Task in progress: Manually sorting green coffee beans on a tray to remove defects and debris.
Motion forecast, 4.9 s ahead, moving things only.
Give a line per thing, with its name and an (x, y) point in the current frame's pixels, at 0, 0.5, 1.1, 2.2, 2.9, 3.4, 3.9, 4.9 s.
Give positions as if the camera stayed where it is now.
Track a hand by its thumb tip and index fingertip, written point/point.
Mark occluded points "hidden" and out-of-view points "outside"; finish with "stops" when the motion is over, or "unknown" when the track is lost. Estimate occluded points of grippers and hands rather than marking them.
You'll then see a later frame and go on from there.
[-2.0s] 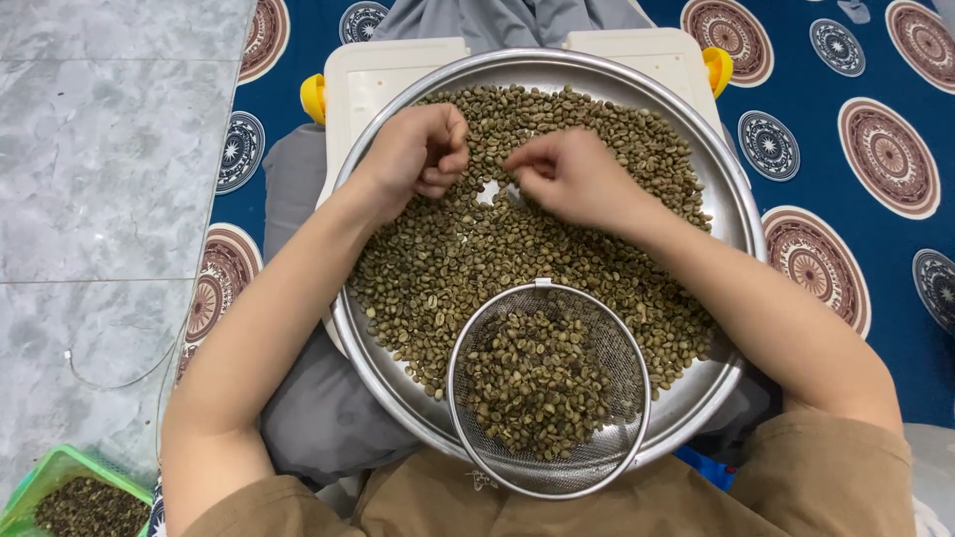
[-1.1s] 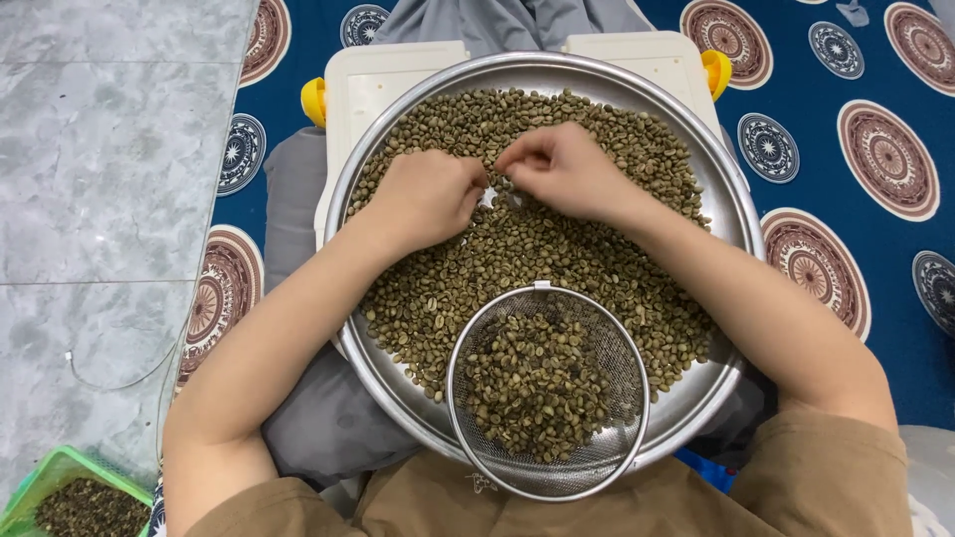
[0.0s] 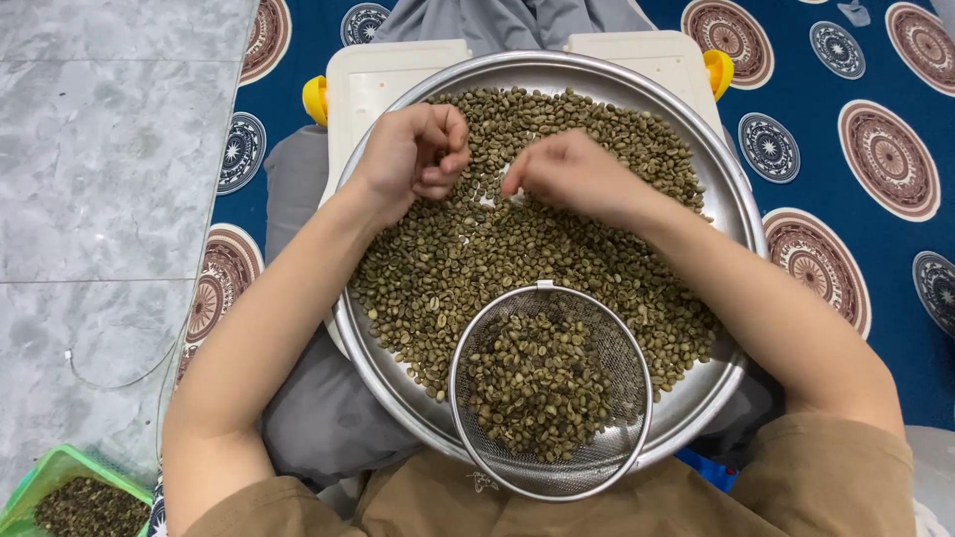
left hand: (443, 137)/(455, 136) (452, 146)/(459, 151) (482, 186)/(493, 192) (489, 183)/(489, 184) (451, 158)/(458, 168) (454, 162)/(458, 172) (548, 291)/(548, 315) (549, 425)/(578, 417)
right hand: (534, 177)/(513, 192) (502, 218)/(501, 213) (576, 112)/(572, 132) (514, 186)/(512, 185) (511, 216)/(494, 208) (516, 220)/(510, 234) (640, 368)/(567, 369) (477, 206)/(452, 147)

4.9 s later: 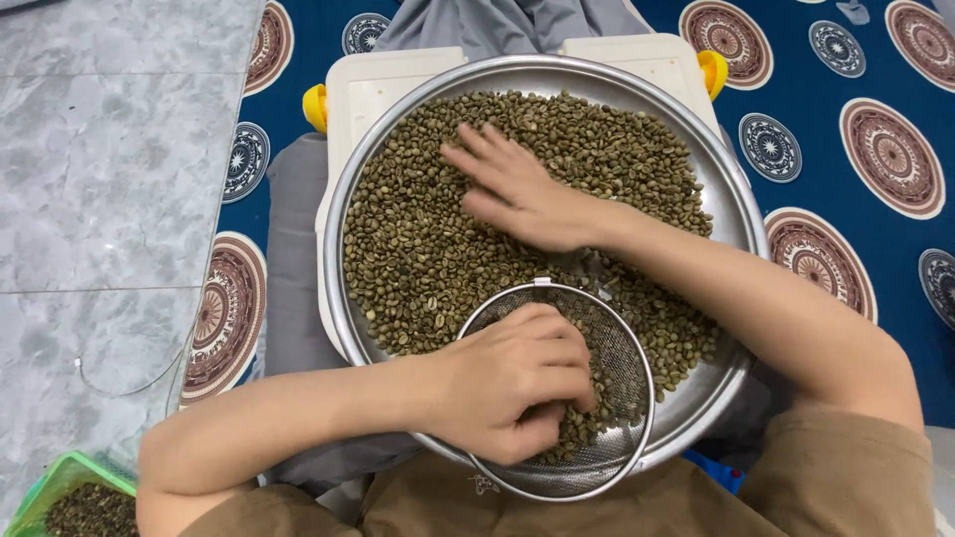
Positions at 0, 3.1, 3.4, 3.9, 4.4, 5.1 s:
right hand: (474, 207)/(449, 149) (574, 157)/(558, 157) (562, 225)/(556, 218) (578, 212)/(568, 204) (568, 225)/(570, 223) (572, 161)/(566, 175)

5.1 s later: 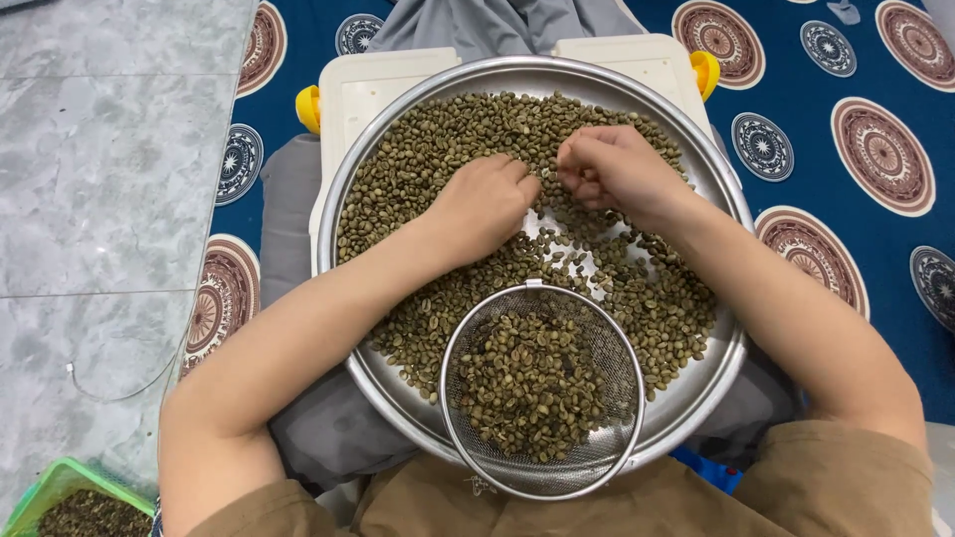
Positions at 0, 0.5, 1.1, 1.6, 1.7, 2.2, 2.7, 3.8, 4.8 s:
left hand: (516, 197)/(520, 192) (506, 193)/(510, 194) (511, 201)/(504, 195) (501, 168)/(501, 171) (491, 157)/(492, 163) (477, 155)/(486, 158) (425, 126)/(421, 90) (491, 199)/(489, 206) (478, 136)/(488, 141)
right hand: (567, 160)/(561, 173) (547, 218)/(533, 213) (558, 198)/(552, 194) (532, 206)/(524, 202) (530, 207)/(525, 205) (531, 213)/(524, 209) (564, 161)/(562, 172) (536, 200)/(537, 194) (539, 194)/(539, 193)

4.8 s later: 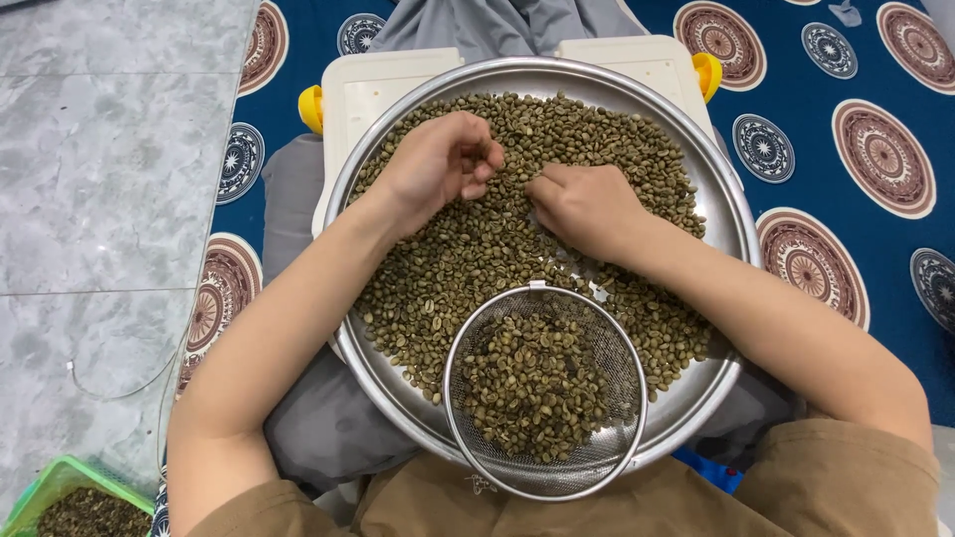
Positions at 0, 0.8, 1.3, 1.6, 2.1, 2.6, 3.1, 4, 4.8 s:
left hand: (480, 135)/(491, 140) (514, 214)/(518, 215) (512, 206)/(516, 204) (506, 162)/(517, 168) (479, 149)/(488, 161) (472, 195)/(483, 199) (471, 235)/(481, 226) (490, 228)/(499, 222) (490, 190)/(505, 209)
right hand: (541, 193)/(541, 192) (585, 193)/(566, 202) (559, 235)/(559, 232) (576, 176)/(560, 187) (540, 220)/(537, 216) (545, 170)/(525, 179) (531, 211)/(513, 208) (534, 218)/(527, 215) (543, 214)/(533, 209)

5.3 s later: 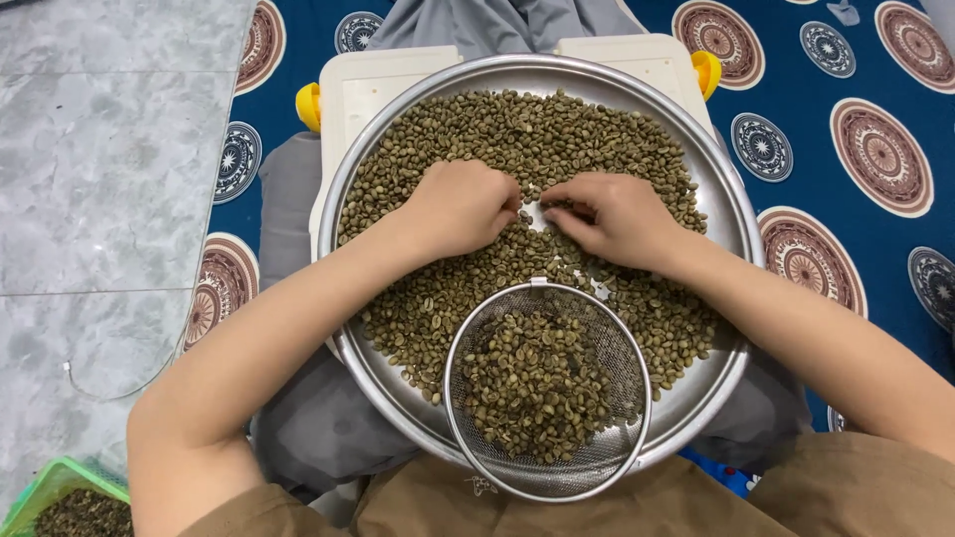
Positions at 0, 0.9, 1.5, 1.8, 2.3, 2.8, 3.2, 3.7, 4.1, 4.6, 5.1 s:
left hand: (505, 209)/(506, 209) (501, 185)/(508, 211) (525, 199)/(522, 210) (533, 201)/(534, 198) (514, 158)/(524, 166) (528, 199)/(536, 200) (523, 155)/(525, 170) (499, 209)/(504, 213) (506, 206)/(507, 207) (505, 210)/(517, 210) (502, 198)/(507, 191)
right hand: (556, 211)/(545, 197) (593, 200)/(567, 202) (572, 208)/(557, 196) (570, 211)/(560, 203) (605, 167)/(593, 170) (574, 205)/(565, 199) (586, 188)/(566, 196) (558, 218)/(551, 207) (577, 177)/(567, 190) (557, 192)/(547, 186) (541, 194)/(526, 188)

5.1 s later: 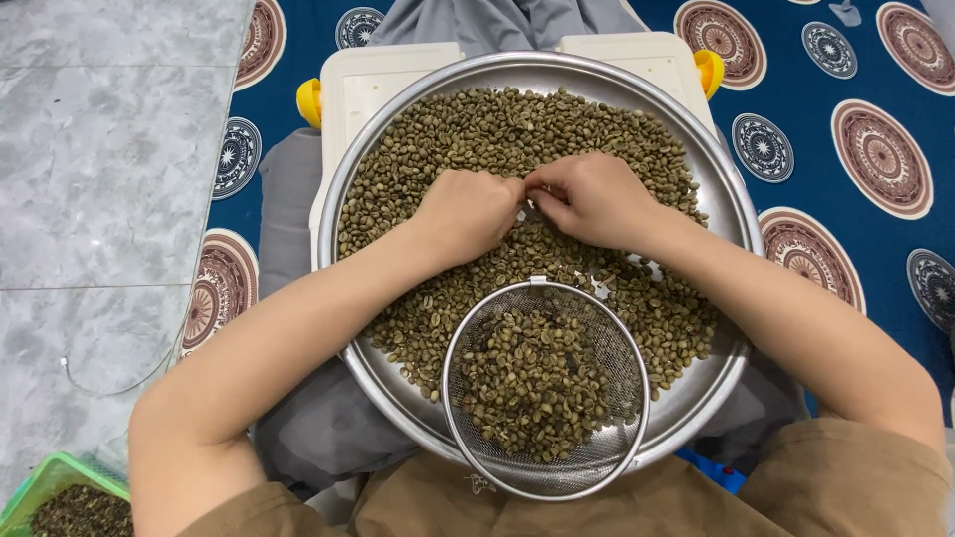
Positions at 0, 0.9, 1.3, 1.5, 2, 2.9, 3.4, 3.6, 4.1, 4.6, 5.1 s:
left hand: (504, 197)/(508, 191) (488, 226)/(497, 225) (489, 224)/(493, 218) (493, 200)/(493, 198) (483, 166)/(491, 175) (514, 152)/(498, 165) (515, 206)/(521, 210) (510, 214)/(517, 212) (519, 203)/(517, 198) (510, 197)/(522, 211) (517, 201)/(521, 205)
right hand: (543, 194)/(528, 188) (567, 147)/(551, 153) (525, 210)/(517, 212) (521, 235)/(511, 232) (529, 214)/(521, 207) (551, 152)/(545, 162) (551, 224)/(545, 216) (545, 220)/(536, 208) (556, 202)/(549, 201) (562, 215)/(552, 210) (556, 212)/(555, 209)

